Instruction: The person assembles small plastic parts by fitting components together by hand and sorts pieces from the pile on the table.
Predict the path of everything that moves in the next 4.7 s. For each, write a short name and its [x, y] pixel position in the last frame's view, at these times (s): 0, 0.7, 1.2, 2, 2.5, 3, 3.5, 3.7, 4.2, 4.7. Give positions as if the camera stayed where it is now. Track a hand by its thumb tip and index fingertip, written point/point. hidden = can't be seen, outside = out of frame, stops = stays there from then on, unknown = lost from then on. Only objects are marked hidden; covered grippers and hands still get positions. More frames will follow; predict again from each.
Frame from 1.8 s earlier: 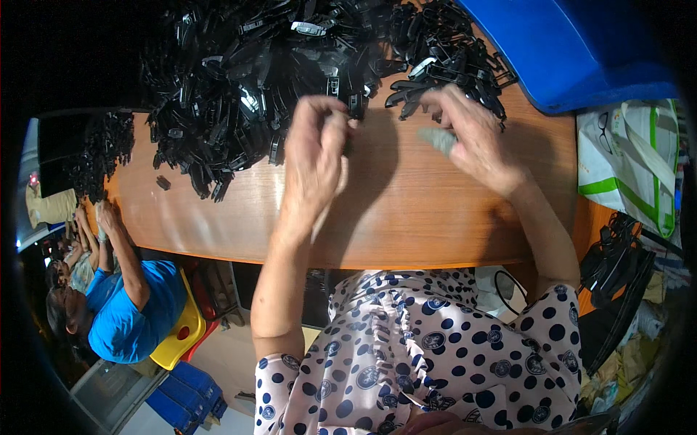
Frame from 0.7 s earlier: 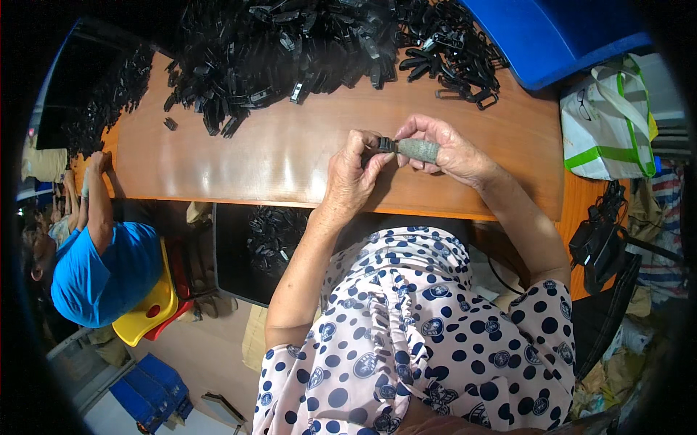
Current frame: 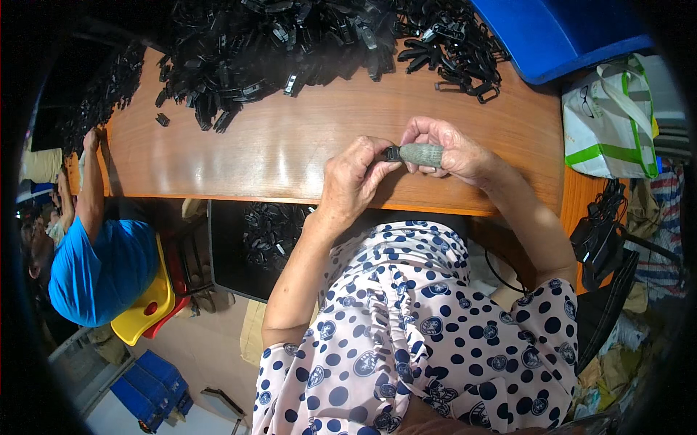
black plastic clip body: [390, 153] [395, 138] [406, 136] hidden hidden hidden hidden hidden hidden hidden
black plastic loop piece: [401, 152] [421, 147] hidden hidden hidden hidden hidden hidden hidden hidden
black plastic clip body: hidden hidden hidden [386, 63] [386, 108] [390, 135] [395, 144] [400, 153] [408, 178] [382, 192]
black plastic loop piece: [449, 87] [449, 87] [449, 87] [439, 85] [424, 115] [406, 131] [412, 142] [413, 152] [416, 178] [391, 207]
left hand: [394, 164]/[389, 149] [413, 151]/[406, 134] [427, 141]/[429, 131] [361, 67]/[375, 60] [385, 112]/[381, 105] [394, 147]/[391, 119] [397, 156]/[395, 134] [396, 162]/[398, 147] [402, 189]/[404, 175] [383, 200]/[392, 182]
right hand: [415, 160]/[403, 145] [427, 146]/[402, 140] [428, 149]/[404, 148] [446, 105]/[442, 83] [435, 120]/[431, 108] [420, 130]/[415, 117] [427, 139]/[422, 127] [426, 150]/[419, 136] [425, 180]/[424, 172] [394, 213]/[374, 216]

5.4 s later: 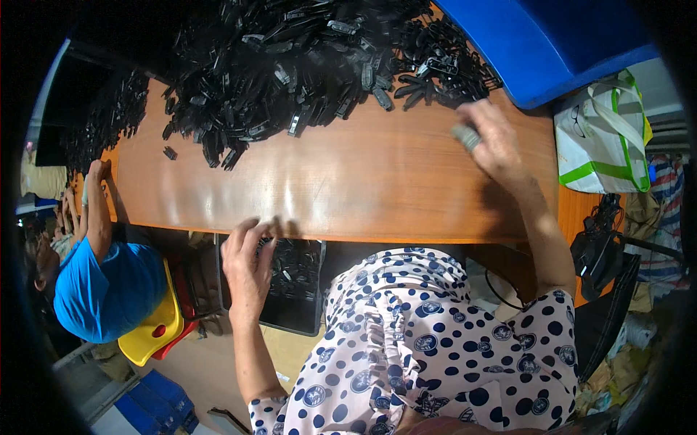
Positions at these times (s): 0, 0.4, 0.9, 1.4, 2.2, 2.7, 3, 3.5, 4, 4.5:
bunch of black plastic loop pieces: [442, 67] [442, 75] [396, 111] [399, 121] [399, 121] [397, 131] [402, 126] [401, 132] stops
black plastic clip body: [382, 99] [377, 116] [370, 139] [363, 161] [342, 171] [340, 178] [348, 187] [360, 196] [377, 205] [380, 215]
black plastic loop piece: hidden hidden hidden hidden hidden hidden hidden [380, 179] [400, 197] [400, 206]
left hand: [273, 240]/[269, 223] [376, 102]/[395, 89] [359, 139]/[364, 128] [358, 168]/[361, 152] [349, 173]/[340, 174] [345, 183]/[342, 172] [352, 193]/[351, 180] [365, 205]/[360, 185] [380, 214]/[377, 195] [381, 225]/[379, 210]
right hand: [456, 133]/[462, 111] [461, 86]/[467, 60] [396, 98]/[401, 68] [432, 39]/[440, 24] [404, 62]/[398, 51] [399, 160]/[388, 149] [390, 146]/[382, 136] [389, 190]/[367, 175] [396, 219]/[395, 190] [396, 225]/[393, 208]

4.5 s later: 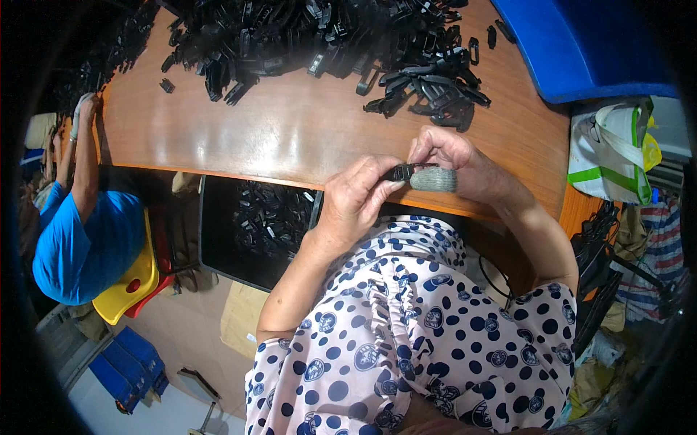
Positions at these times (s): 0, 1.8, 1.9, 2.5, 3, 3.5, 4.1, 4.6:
black plastic clip body: [399, 172] [382, 144] [371, 132] hidden hidden hidden hidden hidden
black plastic clip body: hidden hidden hidden hidden hidden [394, 79] [416, 153] [417, 165]
black plastic loop piece: [491, 37] [491, 37] [491, 37] [489, 44] [491, 53] [456, 96] [435, 156] [434, 168]
left hand: [397, 184]/[398, 167] [387, 146]/[391, 137] [376, 135]/[378, 122] [389, 10]/[389, 1] outside [393, 64]/[403, 57] [413, 165]/[421, 138] [416, 177]/[417, 155]
right hand: [416, 185]/[414, 167] [425, 168]/[412, 158] [431, 159]/[416, 137] [474, 47]/[484, 47] [490, 64]/[481, 51] [470, 102]/[452, 84] [446, 160]/[434, 141] [446, 172]/[440, 159]

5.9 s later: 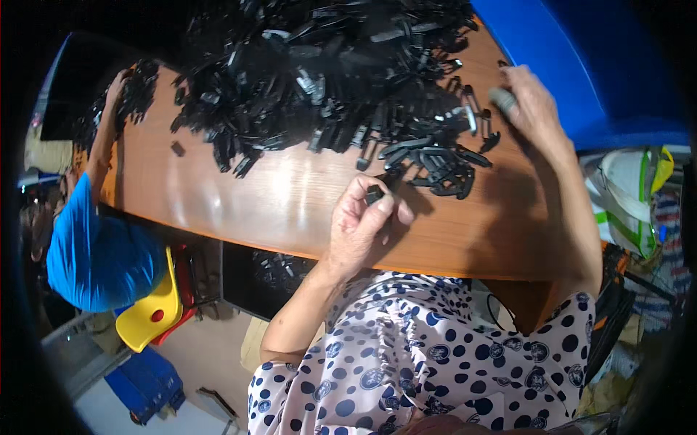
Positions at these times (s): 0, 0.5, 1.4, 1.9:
black plastic loop piece: [503, 66] [494, 71] [412, 218] [410, 227]
black plastic clip body: hidden [311, 138] [385, 235] [393, 230]
left hand: [385, 198]/[391, 195] [312, 145]/[304, 137] [382, 240]/[385, 227] [395, 239]/[397, 223]
right hand: [502, 90]/[506, 70] [498, 79]/[495, 68] [431, 230]/[416, 209] [423, 234]/[411, 219]

